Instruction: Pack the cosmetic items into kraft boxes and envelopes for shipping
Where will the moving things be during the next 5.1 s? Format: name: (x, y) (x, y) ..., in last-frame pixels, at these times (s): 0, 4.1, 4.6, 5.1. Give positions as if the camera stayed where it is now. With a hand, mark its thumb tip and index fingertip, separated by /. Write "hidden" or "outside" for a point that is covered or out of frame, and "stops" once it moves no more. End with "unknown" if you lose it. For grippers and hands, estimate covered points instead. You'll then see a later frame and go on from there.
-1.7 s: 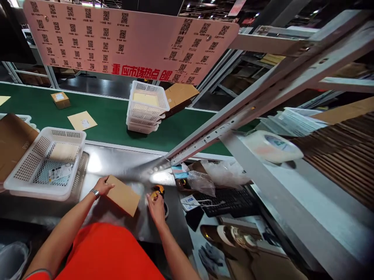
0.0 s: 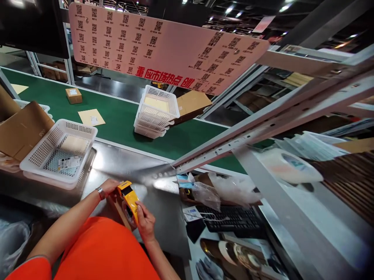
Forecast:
small kraft box: (121, 208) (130, 192) stops
yellow tape dispenser: (130, 202) (167, 205) stops
white shipping label: (69, 164) (72, 158) (64, 150) (91, 166)
left hand: (126, 180)/(121, 191) (67, 163)/(67, 156) (59, 153)/(60, 153) (82, 167)/(76, 171)
right hand: (137, 206)/(133, 203) (131, 197)/(133, 187) (131, 196)/(133, 187) unknown

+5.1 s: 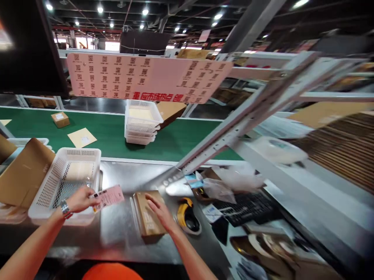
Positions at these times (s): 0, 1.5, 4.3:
white shipping label: (109, 197) outside (154, 212)
left hand: (99, 200)/(93, 206) outside (131, 233)/(133, 238)

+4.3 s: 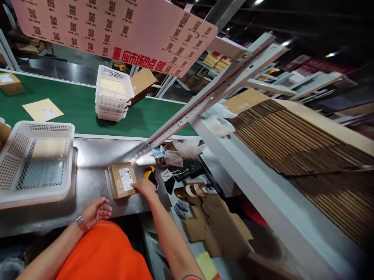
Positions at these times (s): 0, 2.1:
small kraft box: (122, 180) (155, 109)
white shipping label: (126, 179) (156, 105)
white perforated basket: (36, 162) (45, 166)
left hand: (106, 199)/(107, 202) (58, 196)/(57, 200)
right hand: (133, 183)/(139, 182) (121, 187)/(117, 185)

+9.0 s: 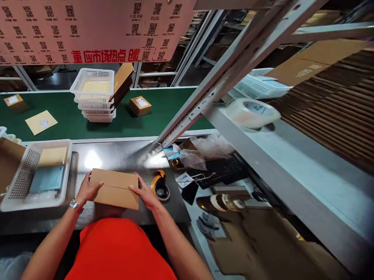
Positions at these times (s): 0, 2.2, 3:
yellow tape dispenser: (160, 186) (124, 187) (131, 192)
larger kraft box: (115, 189) (119, 200) hidden
left hand: (104, 181)/(96, 174) (107, 167)/(106, 176) unknown
right hand: (132, 184)/(133, 172) (126, 198)/(126, 183) (130, 198)/(130, 187)

